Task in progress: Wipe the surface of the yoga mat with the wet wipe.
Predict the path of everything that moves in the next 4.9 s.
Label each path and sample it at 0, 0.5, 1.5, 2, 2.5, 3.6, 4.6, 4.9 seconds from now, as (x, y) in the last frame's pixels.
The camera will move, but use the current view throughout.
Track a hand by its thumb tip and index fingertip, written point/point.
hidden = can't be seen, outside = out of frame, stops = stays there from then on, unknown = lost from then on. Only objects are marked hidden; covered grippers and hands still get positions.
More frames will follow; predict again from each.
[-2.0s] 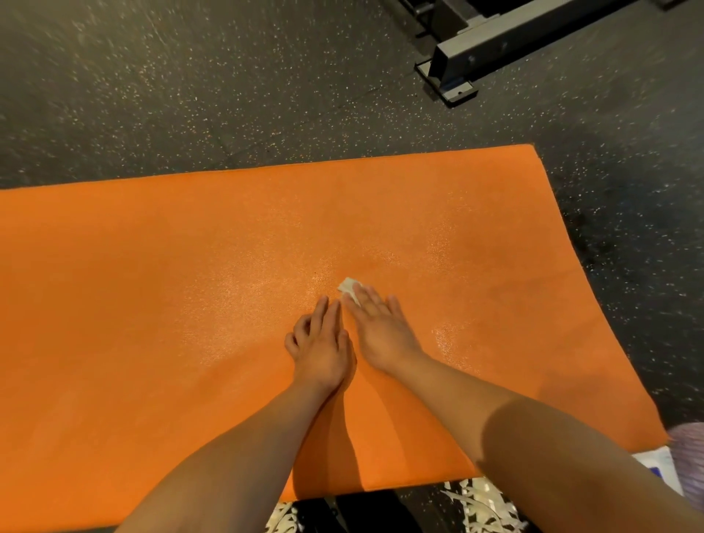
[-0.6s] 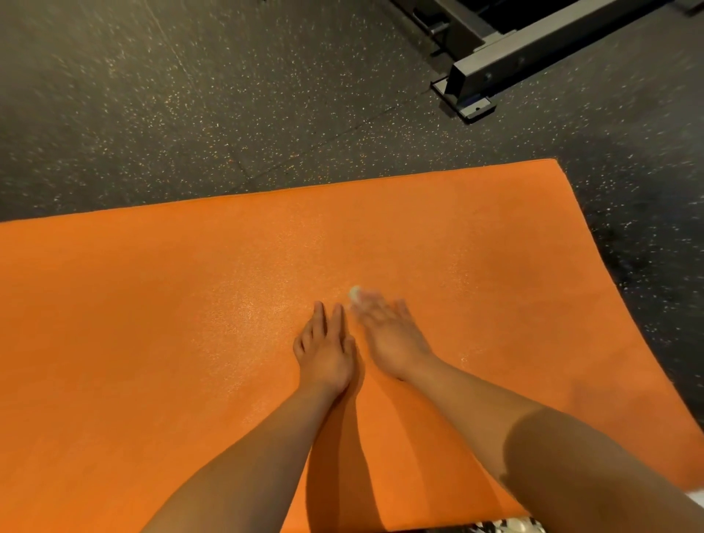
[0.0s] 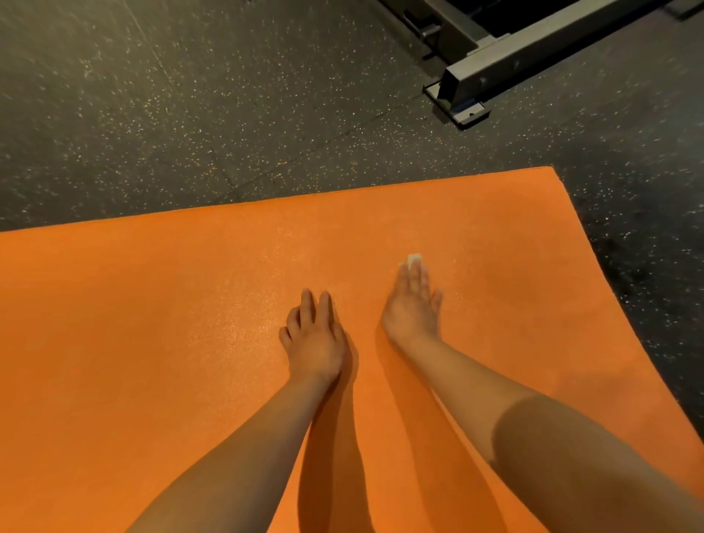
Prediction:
orange yoga mat: (269, 363) (269, 363) (269, 363) (269, 363) (269, 363) (269, 363) (269, 363) (304, 338)
white wet wipe: (415, 262) (375, 243) (378, 210) (313, 198) (365, 194) (421, 333) (517, 470) (584, 480)
left hand: (333, 321)/(322, 292) (321, 307)/(313, 281) (318, 261)/(312, 238) (313, 243)/(304, 220) (358, 234)/(349, 209) (413, 367)/(402, 336) outside/(505, 480) outside/(519, 496)
right hand: (401, 298)/(408, 261) (382, 279)/(378, 239) (375, 247)/(375, 208) (325, 229)/(313, 195) (362, 228)/(361, 194) (424, 370)/(412, 331) (524, 513)/(508, 463) outside/(570, 467)

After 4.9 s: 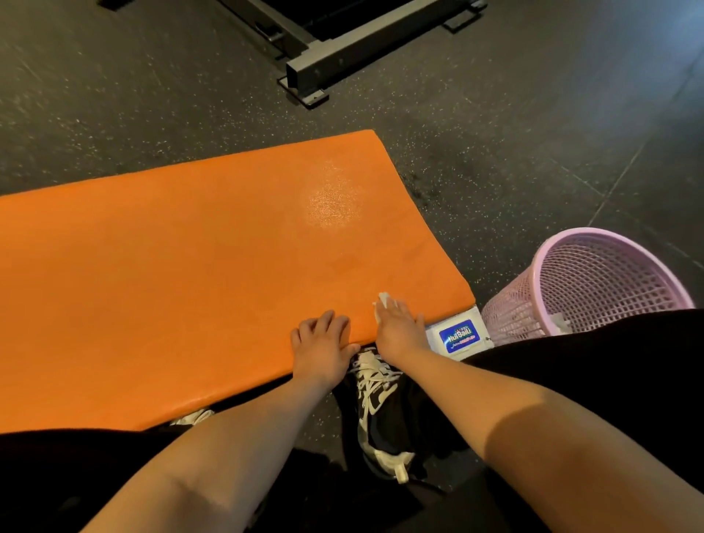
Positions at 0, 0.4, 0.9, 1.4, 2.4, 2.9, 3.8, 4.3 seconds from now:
orange yoga mat: (204, 280) (205, 270) (198, 258) (208, 274) (185, 269) stops
white wet wipe: (384, 299) (378, 285) (368, 260) (368, 295) (347, 314) (385, 307) (352, 305) (336, 296)
left hand: (358, 341)/(346, 316) (345, 307)/(342, 312) (334, 283)/(328, 290) (339, 321)/(336, 326) (329, 340)/(324, 322) (358, 335)/(353, 316) (342, 332)/(339, 308) (330, 320)/(326, 297)
right hand: (385, 329)/(378, 297) (379, 297)/(373, 285) (371, 274)/(364, 258) (370, 309)/(362, 294) (362, 347)/(346, 310) (385, 346)/(381, 307) (364, 341)/(353, 303) (351, 329)/(336, 295)

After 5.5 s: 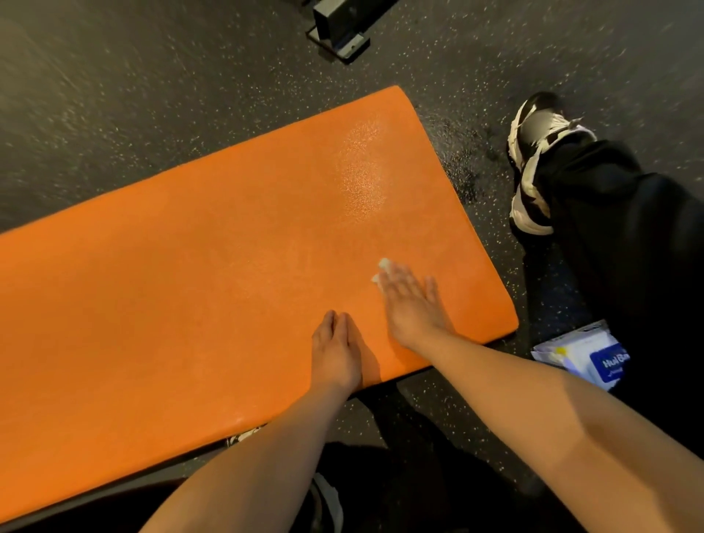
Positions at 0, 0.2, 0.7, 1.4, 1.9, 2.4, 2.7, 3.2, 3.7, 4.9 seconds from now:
white wet wipe: (384, 268) (367, 290) (369, 320) (412, 298) (410, 279) (445, 260) (466, 235) (428, 220) (400, 205) (483, 246)
left hand: (349, 336)/(337, 310) (357, 334)/(343, 311) (368, 352)/(360, 324) (365, 363)/(370, 324) (367, 336)/(370, 309) (395, 309)/(393, 281) (378, 295)/(374, 268) (363, 284)/(356, 260) (348, 265)/(339, 243) (396, 285)/(387, 258)
right hand: (401, 306)/(383, 268) (378, 326)/(365, 289) (388, 356)/(368, 318) (412, 330)/(409, 295) (415, 312)/(406, 278) (443, 293)/(439, 258) (461, 269)/(464, 233) (423, 248)/(424, 220) (400, 237)/(396, 207) (463, 263)/(478, 241)

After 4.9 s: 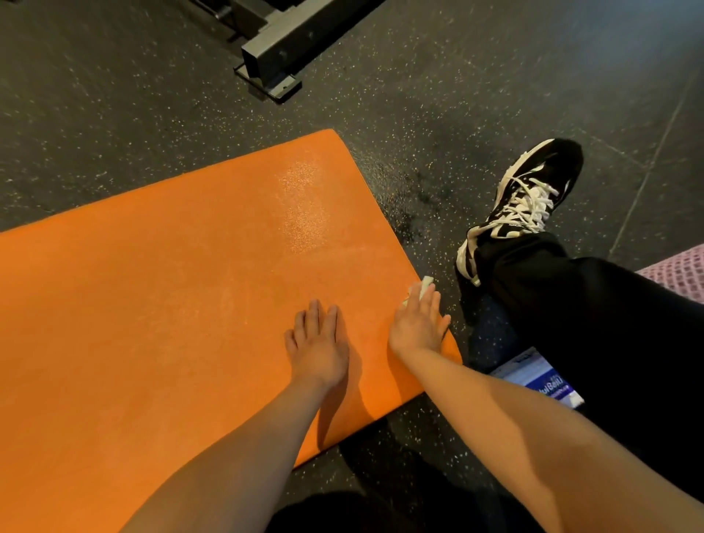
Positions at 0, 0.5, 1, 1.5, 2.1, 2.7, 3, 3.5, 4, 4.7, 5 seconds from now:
orange yoga mat: (187, 330) (187, 330) (187, 330) (167, 329) (148, 325) (179, 318) (203, 314) stops
white wet wipe: (425, 287) (394, 330) (380, 371) (395, 348) (371, 325) (411, 340) (393, 315) (339, 245) (378, 221) (338, 217) (367, 194)
left hand: (343, 333)/(332, 304) (373, 382)/(354, 343) (376, 409)/(370, 401) (364, 382)/(358, 388) (339, 356)/(334, 364) (386, 401)/(381, 374) (367, 352)/(365, 328) (307, 294)/(302, 275) (315, 263)/(308, 242) (310, 247)/(304, 226) (305, 231)/(301, 214)
right hand: (408, 305)/(420, 282) (387, 362)/(388, 328) (383, 401)/(378, 368) (388, 369)/(386, 346) (368, 345)/(367, 329) (409, 369)/(405, 336) (390, 347)/(391, 313) (343, 279)/(336, 243) (370, 246)/(377, 218) (328, 239)/(335, 214) (354, 211)/(366, 190)

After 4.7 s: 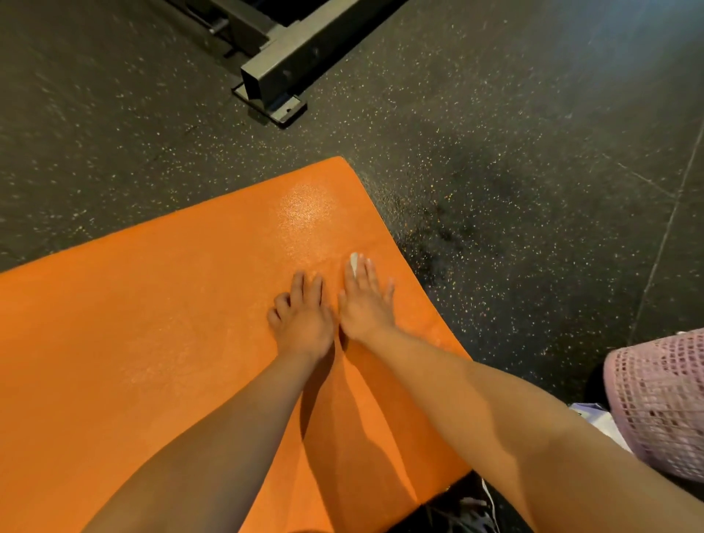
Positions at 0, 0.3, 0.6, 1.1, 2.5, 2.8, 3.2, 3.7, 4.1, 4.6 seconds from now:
orange yoga mat: (192, 363) (192, 363) (192, 363) (192, 363) (192, 363) (192, 363) (192, 363) (192, 363) (192, 363) (161, 373)
white wet wipe: (354, 263) (385, 235) (361, 227) (353, 215) (291, 167) (323, 182) (364, 201) (390, 271) (418, 359) (382, 445)
left hand: (324, 300)/(316, 274) (318, 281)/(311, 259) (308, 271)/(302, 248) (304, 259)/(300, 240) (280, 217)/(257, 192) (268, 234)/(247, 202) (324, 240)/(316, 215) (367, 310)/(357, 282) (384, 394)/(374, 362) (398, 510)/(366, 451)
right hand: (344, 289)/(350, 258) (371, 255)/(384, 230) (358, 251)/(358, 223) (367, 233)/(369, 202) (289, 199)/(282, 166) (277, 218)/(255, 188) (365, 217)/(372, 193) (390, 283)/(402, 259) (421, 377)/(429, 343) (391, 460)/(381, 421)

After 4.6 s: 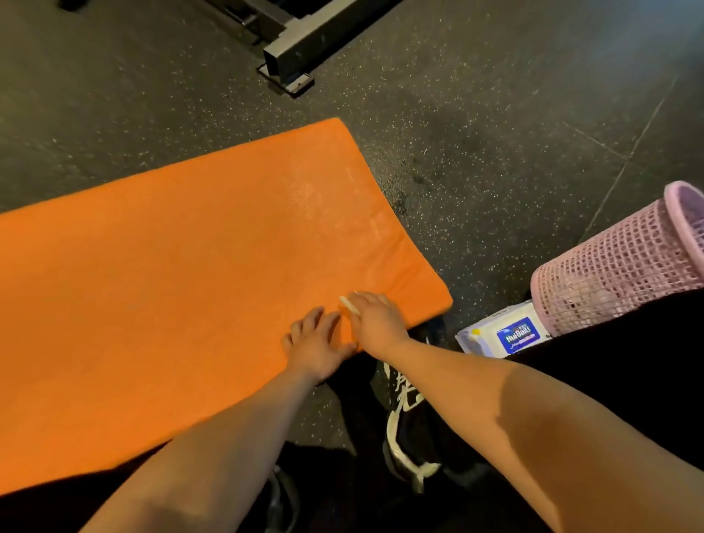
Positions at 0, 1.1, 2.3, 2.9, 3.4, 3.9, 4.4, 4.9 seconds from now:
orange yoga mat: (192, 297) (135, 302) outside outside outside (43, 291) (41, 172) (41, 172)
white wet wipe: (349, 304) (252, 232) hidden outside outside outside outside outside
left hand: (356, 342)/(338, 311) (260, 246)/(257, 247) outside outside outside outside outside (146, 33)/(150, 37)
right hand: (354, 311)/(351, 291) (258, 219)/(250, 218) unknown

